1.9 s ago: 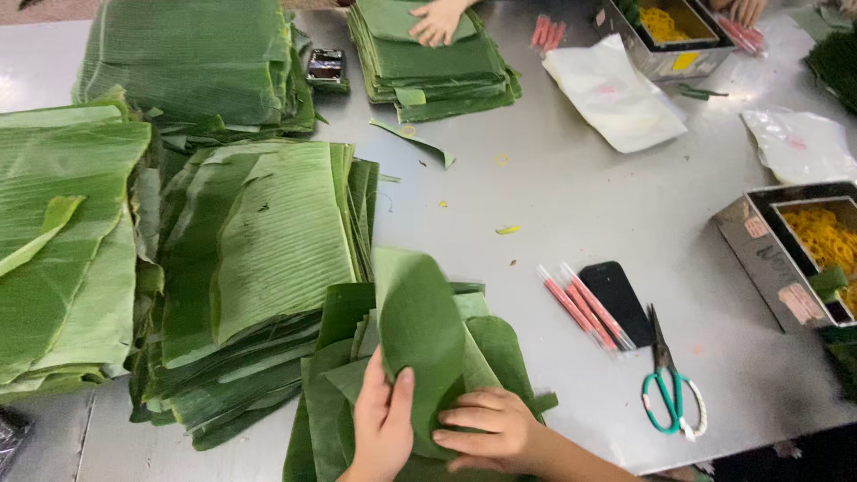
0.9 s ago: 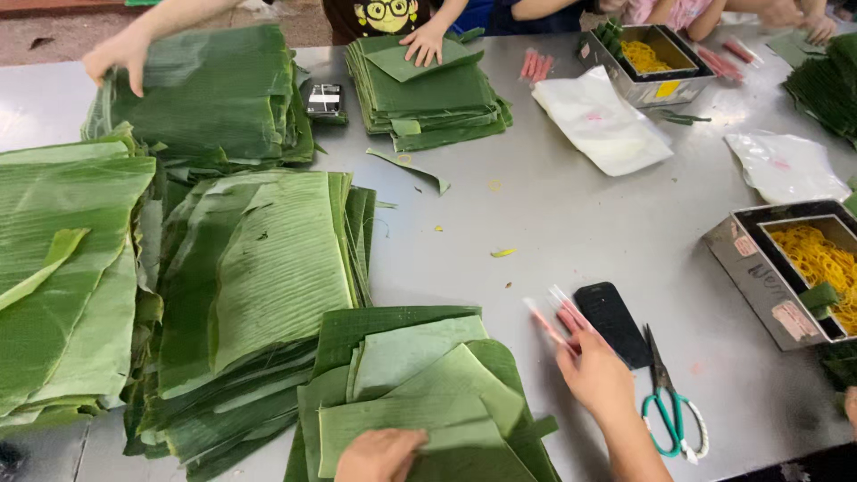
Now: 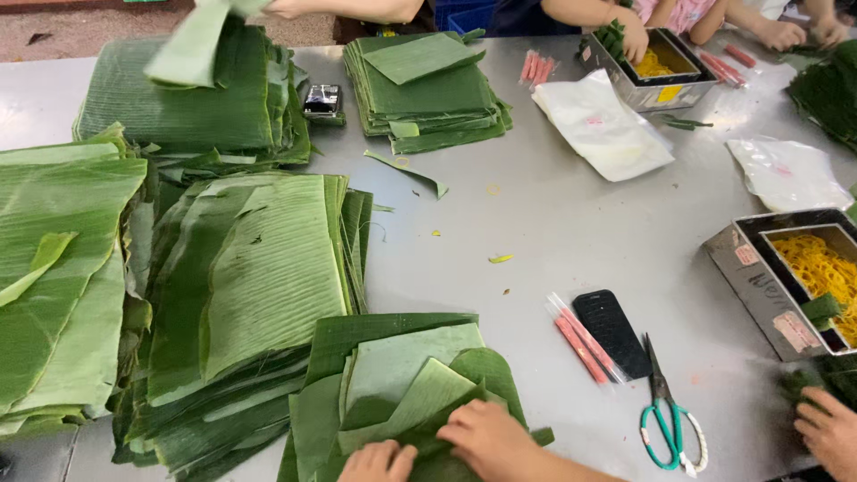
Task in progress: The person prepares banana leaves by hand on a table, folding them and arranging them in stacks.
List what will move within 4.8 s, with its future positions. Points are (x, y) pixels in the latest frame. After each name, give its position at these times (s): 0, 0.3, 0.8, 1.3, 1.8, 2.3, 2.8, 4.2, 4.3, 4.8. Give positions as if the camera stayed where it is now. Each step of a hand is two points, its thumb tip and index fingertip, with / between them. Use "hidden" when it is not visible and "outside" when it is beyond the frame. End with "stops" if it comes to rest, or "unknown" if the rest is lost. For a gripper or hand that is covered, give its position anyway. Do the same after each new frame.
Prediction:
banana leaf wrapper, first parcel: (415, 428) (418, 423) (415, 411) (412, 409) (417, 373) (441, 390) (466, 394) (809, 286) stops
olive green banana leaf wrapper: hidden (442, 461) (442, 461) (442, 461) (442, 461) (442, 461) (442, 461) (426, 447) (416, 453) (433, 400)
left hand: (403, 466)/(410, 443) (387, 459)/(382, 442) (388, 455)/(382, 424) (368, 430)/(367, 424) (380, 401)/(382, 370) (433, 406)/(414, 369) (438, 412)/(451, 392) (412, 452)/(408, 406) (406, 467)/(402, 402) (401, 436)/(378, 381)
right hand: (454, 452)/(442, 436) (456, 429)/(451, 414) (455, 409)/(442, 386) (455, 405)/(442, 381) (464, 364)/(452, 336) (468, 388)/(471, 341) (499, 380)/(479, 362) (441, 467)/(424, 395) (434, 459)/(416, 406) (477, 374)/(476, 362)

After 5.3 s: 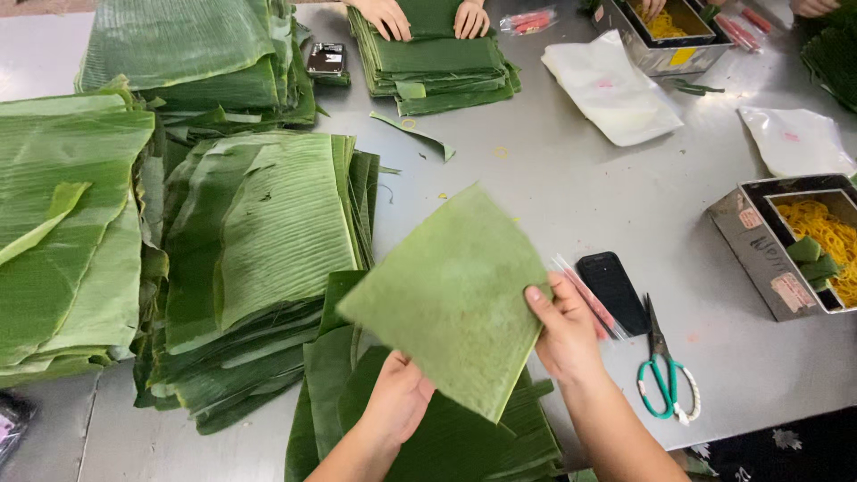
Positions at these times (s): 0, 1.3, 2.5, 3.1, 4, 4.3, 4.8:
olive green banana leaf wrapper: (455, 301) (437, 361) (444, 353) (434, 354) (428, 329) (435, 322) (465, 311)
left hand: (427, 360)/(428, 344) (400, 391)/(420, 367) (414, 392)/(417, 366) (397, 397)/(404, 379) (400, 352)/(399, 348) (405, 349)/(398, 333) (431, 354)/(419, 304)
right hand: (534, 293)/(529, 279) (537, 305)/(544, 292) (451, 395)/(438, 377) (469, 373)/(450, 353) (468, 340)/(459, 314) (473, 327)/(462, 295) (504, 302)/(495, 274)

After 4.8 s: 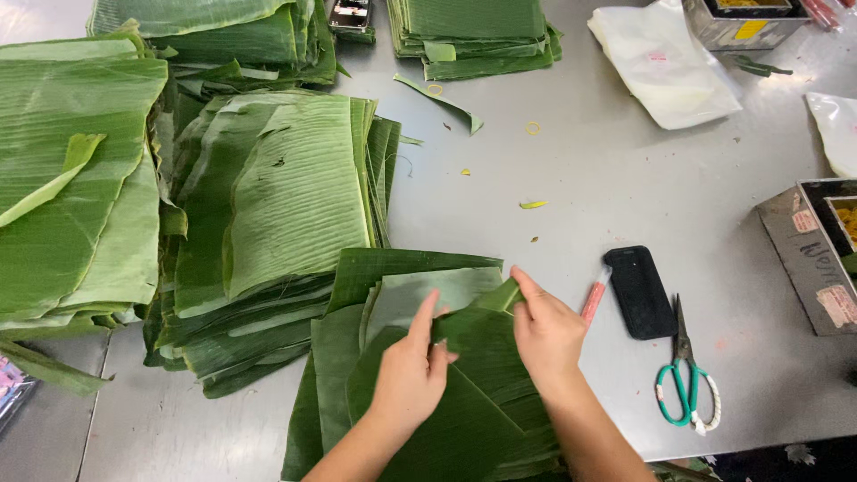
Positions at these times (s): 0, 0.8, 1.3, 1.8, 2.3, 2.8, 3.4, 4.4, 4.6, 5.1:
olive green banana leaf wrapper: (479, 316) (516, 329) (856, 201) (826, 233) (849, 240) stops
dark rounded banana leaf piece: (495, 382) (495, 382) (495, 382) (495, 382) (513, 363) (538, 250) hidden hidden hidden hidden
pale rounded banana leaf wrapper: hidden (427, 392) (431, 390) (414, 332) (432, 370) (432, 367) (435, 371) (376, 331) (287, 342) (402, 372)
left hand: (437, 349)/(428, 295) (478, 357)/(491, 326) (433, 417)/(440, 345) (385, 349)/(379, 328) (441, 424)/(452, 396) (468, 429)/(476, 403) (442, 406)/(450, 357) (354, 327)/(368, 321) (283, 365)/(277, 338) (418, 407)/(439, 381)
right hand: (520, 300)/(513, 270) (537, 315)/(520, 301) (856, 199)/outside (805, 232)/(844, 222) (519, 345)/(521, 288) (582, 327)/(587, 310) (520, 423)/(488, 402) (507, 430)/(489, 435) (603, 463)/(580, 451) (493, 431)/(513, 395)

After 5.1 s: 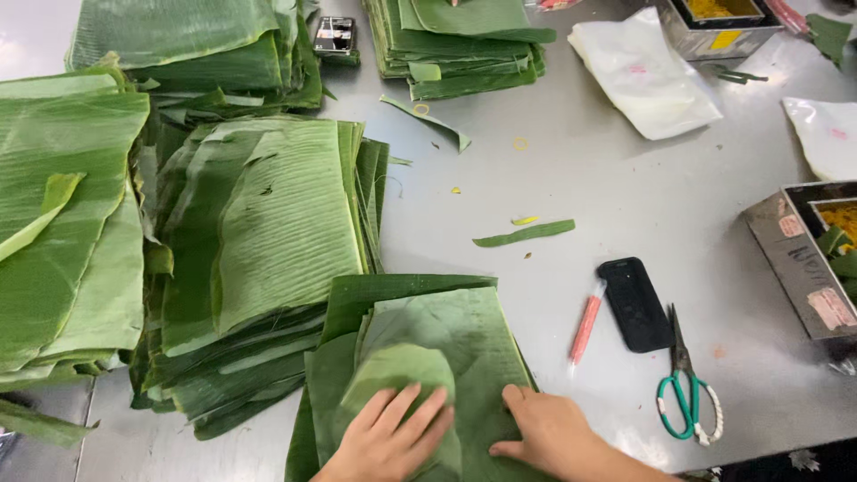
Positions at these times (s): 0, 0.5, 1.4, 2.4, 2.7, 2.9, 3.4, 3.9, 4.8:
pale rounded banana leaf wrapper: (399, 395) (365, 419) (363, 395) (346, 365) (377, 388) (375, 386) (400, 397) (413, 387) (417, 372)
dark rectangular banana leaf piece: hidden hidden (473, 394) (473, 328) (487, 387) (489, 373) (482, 371) (474, 366) (462, 361)
pink stick in clear plastic: (585, 328) (585, 328) (585, 328) (591, 322) (573, 306) (459, 409) hidden hidden hidden
left hand: (417, 431)/(437, 402) (406, 440)/(395, 401) (405, 438)/(426, 405) (399, 408)/(410, 375) (426, 440)/(436, 420) (427, 431)/(435, 413) (423, 424)/(429, 401) (395, 415)/(399, 395) (384, 399)/(384, 376)
right hand: (495, 449)/(513, 410) (496, 448)/(494, 402) (522, 413)/(506, 384) (570, 339)/(583, 312) (567, 333)/(568, 308) (487, 413)/(477, 396) (475, 416)/(460, 397) (487, 391)/(472, 372) (479, 373)/(464, 342)

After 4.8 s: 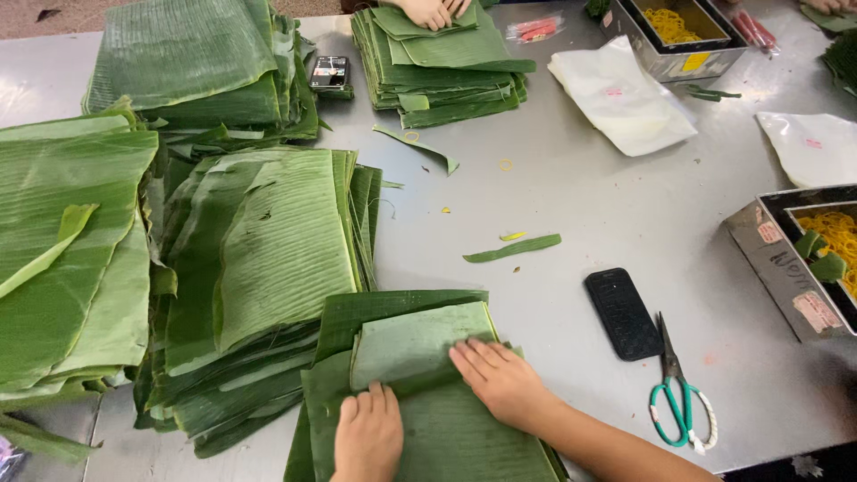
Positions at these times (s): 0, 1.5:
pale rounded banana leaf wrapper: (415, 384) (462, 389)
dark rectangular banana leaf piece: (458, 372) (475, 385)
left hand: (383, 412)/(384, 389) (438, 404)/(428, 369)
right hand: (475, 383)/(459, 353) (498, 394)/(493, 342)

